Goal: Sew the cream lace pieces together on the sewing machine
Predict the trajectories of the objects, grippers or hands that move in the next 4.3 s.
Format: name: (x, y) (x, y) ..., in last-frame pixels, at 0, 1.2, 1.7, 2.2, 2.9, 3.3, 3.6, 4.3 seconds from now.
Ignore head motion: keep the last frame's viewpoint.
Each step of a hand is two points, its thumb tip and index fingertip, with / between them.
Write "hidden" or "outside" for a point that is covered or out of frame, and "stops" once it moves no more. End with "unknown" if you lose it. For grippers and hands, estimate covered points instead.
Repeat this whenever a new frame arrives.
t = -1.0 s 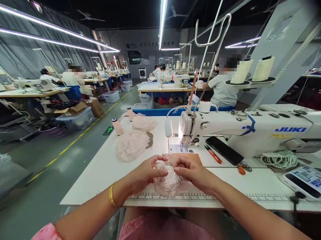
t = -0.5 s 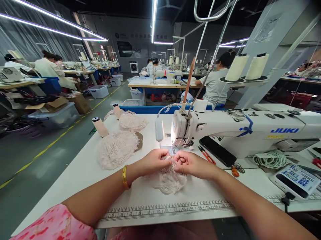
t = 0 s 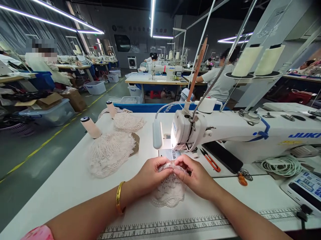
cream lace piece: (169, 185) (171, 189) (176, 183) (177, 180) (178, 176) (178, 174) (177, 168) (175, 156)
left hand: (173, 169)/(165, 174) (173, 166)/(164, 171) (173, 165)/(172, 171) (174, 167)/(174, 168) (175, 167)/(174, 166) (175, 174)/(173, 169) (168, 178)/(167, 182) (173, 166)/(170, 169)
right hand: (175, 169)/(177, 169) (177, 165)/(180, 169) (180, 160)/(180, 164) (182, 162)/(177, 166) (185, 161)/(177, 160) (185, 162)/(179, 161) (181, 185)/(183, 177) (182, 157)/(180, 161)

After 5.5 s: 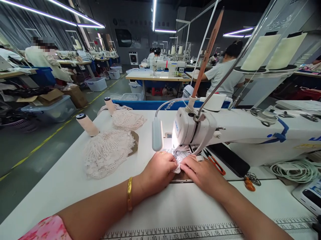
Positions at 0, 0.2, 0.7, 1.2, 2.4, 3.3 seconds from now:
cream lace piece: (178, 159) (179, 159) (177, 162) (176, 157) (174, 148) (173, 148)
left hand: (172, 168)/(175, 173) (176, 163)/(176, 171) (174, 173)/(176, 179) (172, 167)/(174, 172) (171, 159)/(173, 162) (171, 159)/(172, 162)
right hand: (183, 164)/(185, 169) (179, 168)/(179, 163) (188, 173)/(185, 181) (189, 169)/(179, 172) (187, 164)/(177, 161) (187, 163)/(177, 157)

